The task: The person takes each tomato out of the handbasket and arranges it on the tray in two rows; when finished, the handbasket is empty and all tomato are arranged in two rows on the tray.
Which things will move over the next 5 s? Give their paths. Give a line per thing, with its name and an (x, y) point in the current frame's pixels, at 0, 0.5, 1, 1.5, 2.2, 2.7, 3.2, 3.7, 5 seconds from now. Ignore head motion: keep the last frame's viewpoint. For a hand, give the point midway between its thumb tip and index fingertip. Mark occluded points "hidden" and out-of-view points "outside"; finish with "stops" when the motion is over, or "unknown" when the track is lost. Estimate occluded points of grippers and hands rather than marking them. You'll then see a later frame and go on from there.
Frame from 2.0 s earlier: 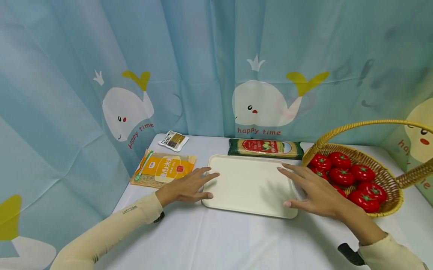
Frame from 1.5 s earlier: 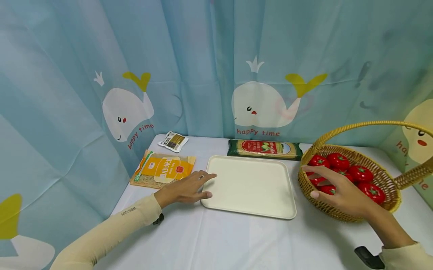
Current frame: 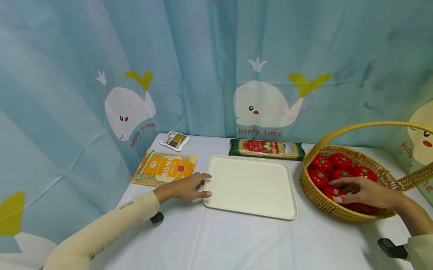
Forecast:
red tomato: (334, 194) (334, 194) (335, 195) (335, 195) (335, 193) (336, 191) (336, 188) (333, 185) (288, 172)
right hand: (341, 192) (343, 194) (343, 196) (343, 195) (343, 191) (344, 189) (344, 185) (341, 183) (297, 171)

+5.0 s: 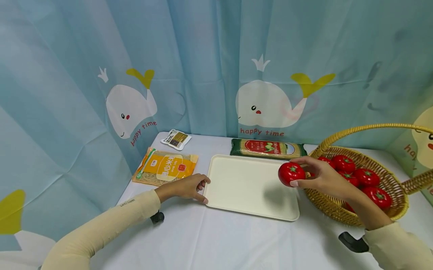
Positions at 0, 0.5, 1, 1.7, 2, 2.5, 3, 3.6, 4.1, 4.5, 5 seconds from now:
red tomato: (292, 174) (279, 171) (268, 168) (255, 163) (252, 163) (248, 161) (243, 160) (238, 159) (235, 158) (233, 158) (231, 158)
right hand: (299, 172) (287, 168) (276, 165) (263, 161) (260, 161) (255, 159) (251, 157) (245, 157) (242, 156) (241, 156) (238, 155)

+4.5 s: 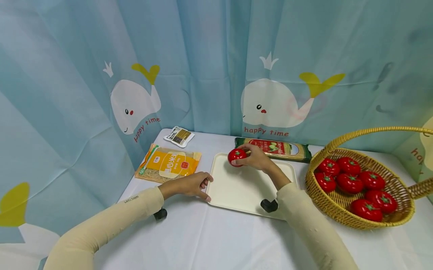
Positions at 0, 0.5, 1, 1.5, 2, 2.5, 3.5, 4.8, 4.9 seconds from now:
red tomato: (237, 157) (234, 157) (229, 157) (225, 156) stops
right hand: (245, 155) (242, 154) (236, 154) (233, 153) (230, 153) (229, 153) (234, 153) (258, 157) (263, 160)

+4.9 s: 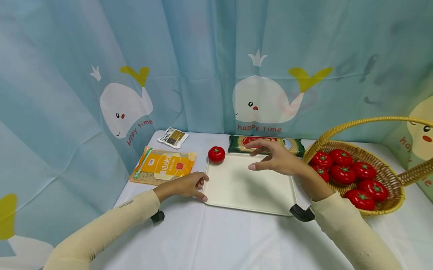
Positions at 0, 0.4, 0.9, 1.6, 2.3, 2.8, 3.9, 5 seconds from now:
right hand: (256, 157) (274, 162) (298, 168) (325, 167) (333, 161) (332, 162) (333, 164) (331, 167)

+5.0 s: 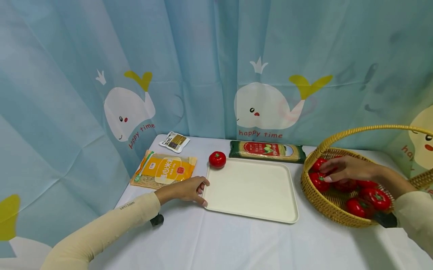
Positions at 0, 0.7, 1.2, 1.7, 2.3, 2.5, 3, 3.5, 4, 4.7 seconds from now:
red tomato: (319, 181) (319, 183) (323, 188) (326, 192) (327, 192) (327, 192) (330, 186) (337, 179) (339, 177) (324, 185)
right hand: (332, 174) (329, 179) (330, 183) (330, 188) (330, 190) (330, 191) (333, 181) (340, 173) (342, 171) (321, 178)

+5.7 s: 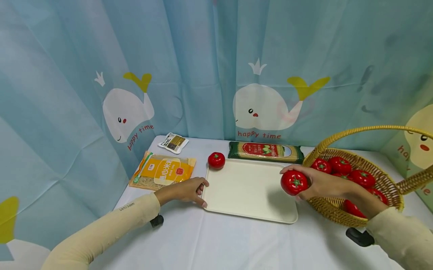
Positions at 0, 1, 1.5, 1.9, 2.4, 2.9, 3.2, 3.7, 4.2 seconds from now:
red tomato: (294, 182) (275, 170) (265, 166) (259, 163) (251, 161) (245, 158) (240, 159) (235, 159) (235, 159)
right hand: (297, 185) (278, 169) (269, 165) (264, 161) (256, 159) (251, 157) (247, 157) (242, 158) (242, 157)

